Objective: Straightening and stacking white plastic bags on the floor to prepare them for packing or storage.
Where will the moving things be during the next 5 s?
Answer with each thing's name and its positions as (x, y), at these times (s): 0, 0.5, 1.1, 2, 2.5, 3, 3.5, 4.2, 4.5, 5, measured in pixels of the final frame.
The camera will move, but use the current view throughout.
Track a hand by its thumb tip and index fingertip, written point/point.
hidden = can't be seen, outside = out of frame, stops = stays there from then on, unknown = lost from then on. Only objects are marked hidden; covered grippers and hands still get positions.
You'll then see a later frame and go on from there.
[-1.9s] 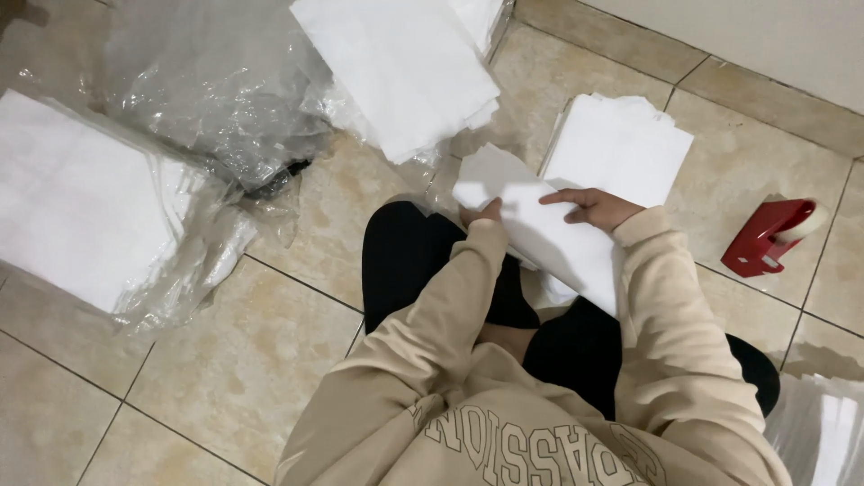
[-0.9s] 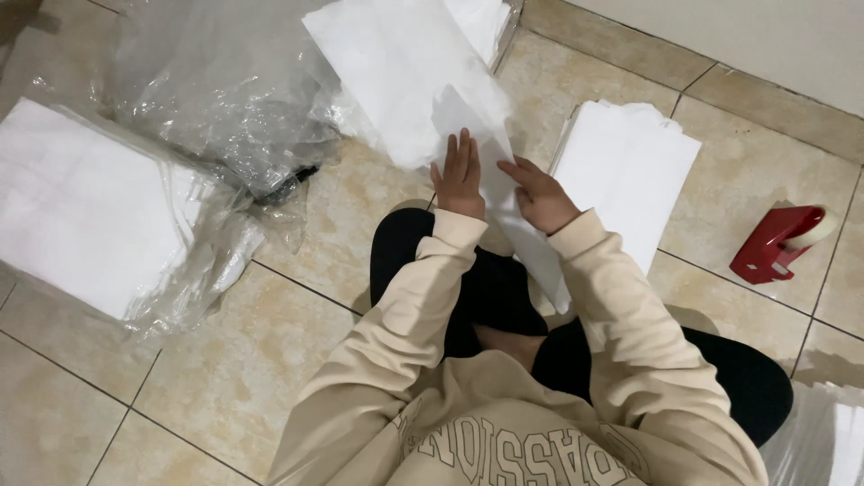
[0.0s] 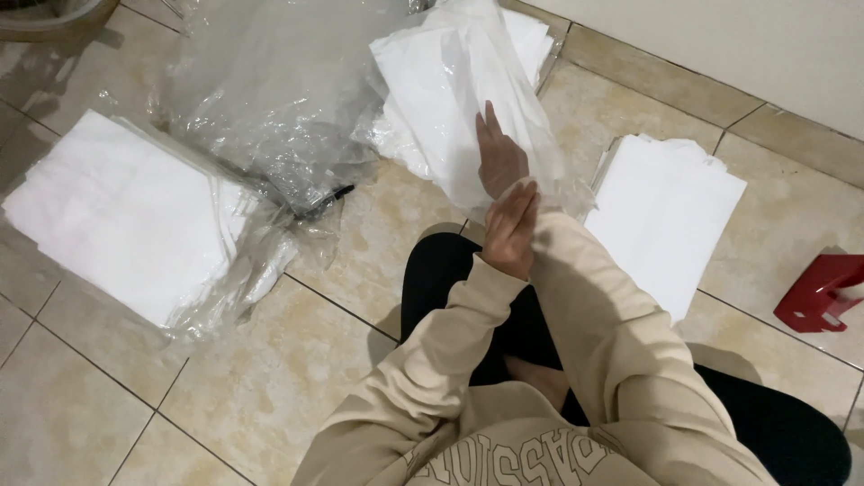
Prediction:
folded white plastic bags: (489, 115) (487, 109) (488, 112) (488, 111) (486, 113) (479, 104) (476, 100) (467, 74) (466, 79) (470, 88)
clear plastic packaging sleeve: (475, 121) (487, 126) (488, 125) (490, 123) (489, 123) (482, 116) (479, 111) (470, 89) (468, 92) (472, 102)
left hand: (534, 237)/(540, 196) (522, 234)/(533, 205) (508, 224)/(518, 198) (505, 235)/(516, 206) (504, 236)/(518, 207) (488, 227)/(503, 207) (488, 227)/(503, 203) (476, 202)/(493, 181) (486, 216)/(507, 215) (572, 268)/(586, 271)
right hand: (491, 155)/(479, 113) (475, 126)/(475, 104) (491, 123)/(499, 103) (466, 163)/(499, 141) (464, 189)/(492, 153) (492, 189)/(519, 170) (547, 177)/(536, 151) (482, 172)/(487, 153) (487, 187)/(490, 153) (563, 250)/(562, 241)

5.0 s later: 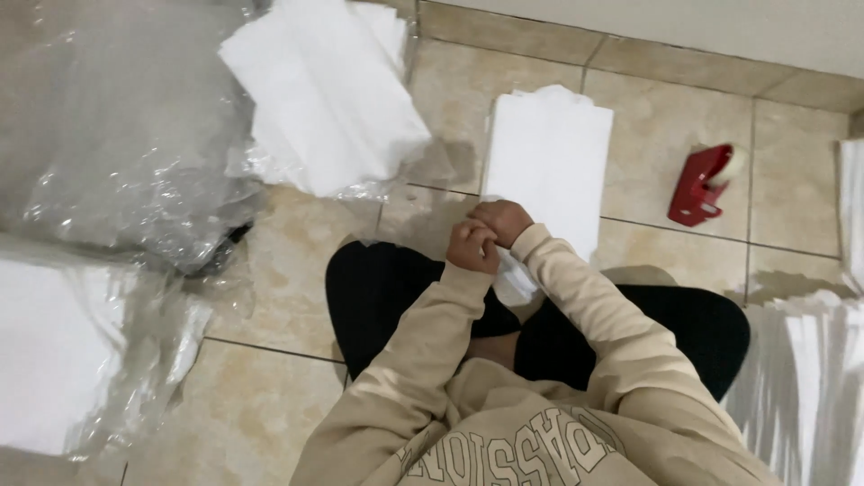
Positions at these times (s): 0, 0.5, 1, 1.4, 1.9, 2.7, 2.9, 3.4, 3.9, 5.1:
folded white plastic bags: (548, 175) (548, 175) (558, 183) (566, 184) (580, 185) (574, 186) (574, 186) (559, 187) (578, 176) (553, 199)
left hand: (482, 239)/(495, 238) (524, 247)/(485, 209) (515, 246)/(496, 209) (520, 253)/(512, 216) (522, 259)/(530, 222) (514, 252)/(519, 222) (515, 251)/(518, 223) (519, 251)/(497, 209) (584, 210)/(569, 188) (501, 208)/(492, 205)
right hand: (476, 224)/(473, 215) (583, 220)/(604, 213) (592, 221)/(605, 216) (590, 222)/(603, 218) (589, 222)/(605, 216) (590, 222)/(607, 217) (590, 222)/(607, 217) (591, 220)/(609, 212) (585, 210)/(585, 188) (590, 215)/(605, 212)

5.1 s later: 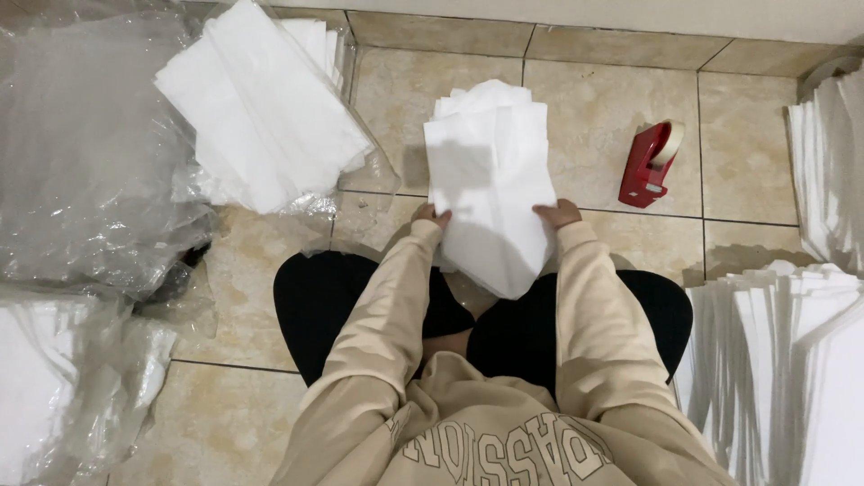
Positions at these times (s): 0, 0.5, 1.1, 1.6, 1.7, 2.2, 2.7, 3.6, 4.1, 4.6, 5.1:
folded white plastic bags: (491, 196) (487, 186) (496, 188) (478, 197) (476, 198) (460, 195) (463, 197) (458, 179) (468, 190) (475, 232) (417, 255)
left hand: (449, 208)/(441, 206) (459, 220)/(447, 187) (491, 210)/(501, 189) (448, 161)/(435, 166) (451, 158)/(438, 161) (438, 149)/(422, 164) (418, 129)/(406, 140) (435, 132)/(414, 145) (449, 173)/(438, 178) (327, 216)/(333, 208) (319, 210)/(321, 174)
right hand: (531, 208)/(548, 205) (525, 207)/(540, 171) (491, 206)/(511, 186) (505, 216)/(506, 189) (503, 218)/(504, 192) (484, 233)/(492, 183) (499, 231)/(486, 208) (487, 221)/(485, 190) (488, 219)/(485, 188) (519, 259)/(481, 236) (460, 273)/(424, 255)

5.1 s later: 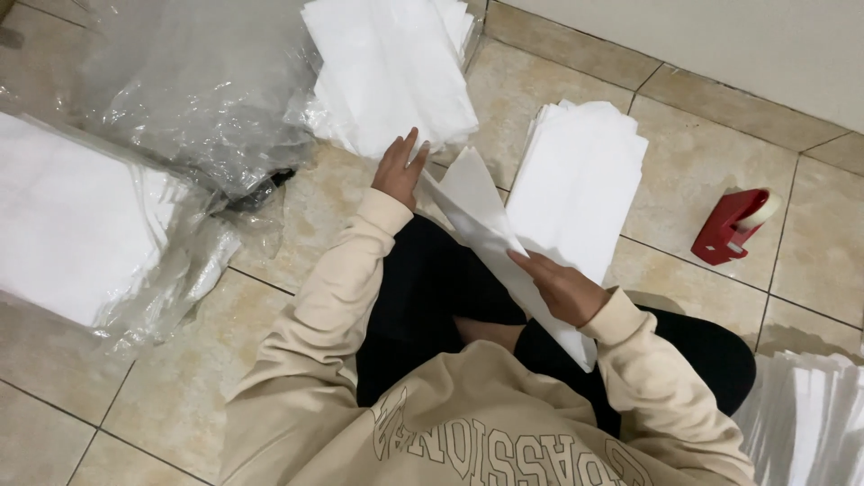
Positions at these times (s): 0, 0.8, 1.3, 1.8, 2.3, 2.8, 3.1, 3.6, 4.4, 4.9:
folded white plastic bags: (391, 65) (391, 65) (389, 67) (375, 78) hidden hidden hidden hidden hidden hidden
folded white plastic bags: (502, 250) (457, 219) (470, 177) (441, 118) (422, 101) (420, 93) (415, 94) (416, 104) stops
clear plastic packaging sleeve: (396, 78) (395, 81) (398, 85) (398, 94) (396, 102) (401, 99) (400, 99) (411, 106) (418, 111) (418, 109)
left hand: (412, 178)/(429, 144) (422, 186)/(448, 139) (436, 180)/(452, 138) (469, 175)/(468, 150) (494, 193)/(490, 181) (493, 195)/(493, 186) (491, 199)/(495, 187) (482, 195)/(489, 187) (470, 205)/(481, 188) (477, 221)/(496, 197)
right hand: (539, 280)/(512, 252) (514, 270)/(469, 243) (508, 232)/(477, 195) (455, 184)/(445, 152) (433, 162)/(429, 118) (438, 145)/(425, 102) (420, 126)/(421, 100) (458, 135)/(450, 108) (491, 190)/(485, 169) (498, 184)/(483, 162)

